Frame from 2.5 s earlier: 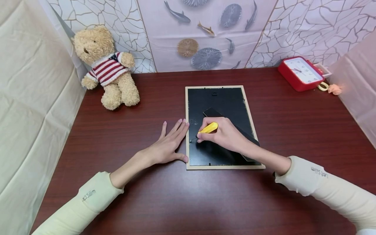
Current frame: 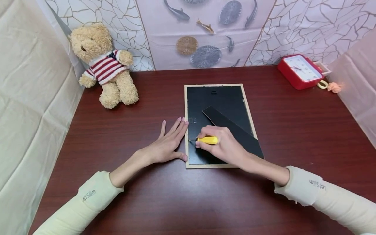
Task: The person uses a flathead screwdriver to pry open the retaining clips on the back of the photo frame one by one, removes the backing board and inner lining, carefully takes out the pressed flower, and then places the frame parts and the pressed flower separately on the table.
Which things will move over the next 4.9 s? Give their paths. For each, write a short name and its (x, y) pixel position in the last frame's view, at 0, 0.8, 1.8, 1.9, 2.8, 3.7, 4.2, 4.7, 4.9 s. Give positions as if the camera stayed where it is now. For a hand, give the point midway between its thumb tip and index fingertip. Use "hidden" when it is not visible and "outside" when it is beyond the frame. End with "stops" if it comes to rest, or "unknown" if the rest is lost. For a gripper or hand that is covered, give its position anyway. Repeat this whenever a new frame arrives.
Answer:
yellow-handled screwdriver: (204, 140) (190, 132) (240, 87) (244, 89) (267, 112) (275, 136) (279, 124) (219, 116) (210, 109)
left hand: (192, 140) (192, 140) (191, 146) (187, 142) (176, 122) (186, 114) stops
right hand: (202, 144) (190, 136) (243, 89) (248, 91) (272, 117) (277, 139) (272, 108) (220, 113) (211, 107)

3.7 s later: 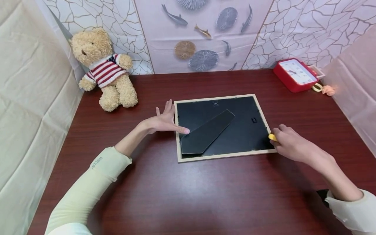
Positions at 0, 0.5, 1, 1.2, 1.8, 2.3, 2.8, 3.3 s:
yellow-handled screwdriver: (272, 137) (274, 125) (217, 117) (208, 111) (199, 107) (193, 106) stops
right hand: (274, 140) (268, 110) (217, 115) (209, 109) (199, 108) (194, 109) stops

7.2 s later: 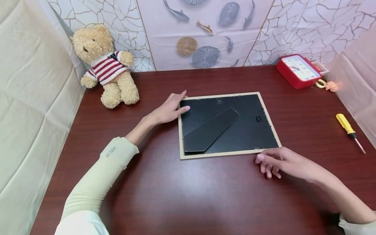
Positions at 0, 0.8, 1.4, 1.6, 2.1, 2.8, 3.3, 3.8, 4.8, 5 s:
light wooden photo frame: (226, 124) (214, 131) (205, 123) (205, 123) (209, 123) stops
black backing board with stand: (226, 124) (214, 131) (205, 123) (205, 123) (205, 124) (207, 123) (207, 123) (206, 122) (210, 122) (210, 123)
left hand: (191, 100) (177, 134) (182, 146) (182, 142) (177, 131) (178, 129) (179, 122) (181, 115) (183, 113) (182, 112)
right hand: (261, 160) (251, 130) (236, 111) (233, 108) (210, 114) (209, 111) (210, 110) (210, 110) (242, 111) (241, 113)

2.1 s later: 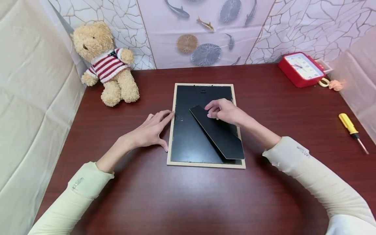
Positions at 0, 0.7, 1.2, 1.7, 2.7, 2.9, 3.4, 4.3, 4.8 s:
black backing board with stand: (205, 123) (207, 122) (207, 122) (206, 120) (210, 121) (210, 122) (210, 122) (198, 120) (196, 118)
left hand: (177, 130) (178, 128) (179, 120) (181, 113) (183, 111) (183, 111) (181, 109) (175, 108) (172, 108)
right hand: (210, 113) (209, 110) (210, 109) (210, 109) (243, 110) (242, 112) (241, 111) (240, 109) (229, 115)

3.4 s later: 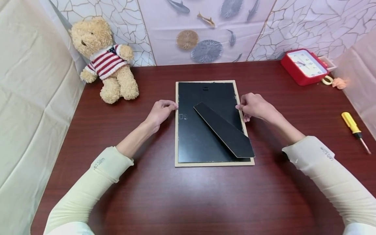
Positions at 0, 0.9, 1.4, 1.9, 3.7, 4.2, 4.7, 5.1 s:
black backing board with stand: (210, 120) (198, 118) (196, 116) (197, 110) (303, 122) (308, 125) (302, 126) (304, 126)
left hand: (181, 107) (174, 106) (172, 105) (172, 99) (280, 106) (288, 113) (282, 108) (210, 110)
right hand: (242, 110) (241, 107) (229, 113) (232, 111) unknown

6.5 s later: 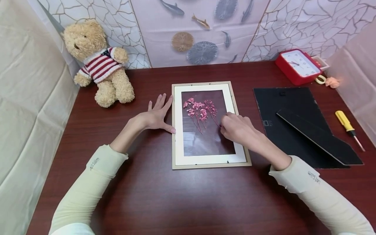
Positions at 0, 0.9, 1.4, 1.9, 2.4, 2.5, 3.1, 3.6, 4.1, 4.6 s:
dark pink pressed flower sprig: (213, 112) (215, 109) (216, 107) (224, 82) (246, 75) (251, 73) (262, 72) (266, 71) (270, 70) (270, 70)
right hand: (230, 131) (228, 124) (230, 120) (240, 102) (259, 86) (262, 84) (274, 81) (277, 81) (278, 82) (224, 100)

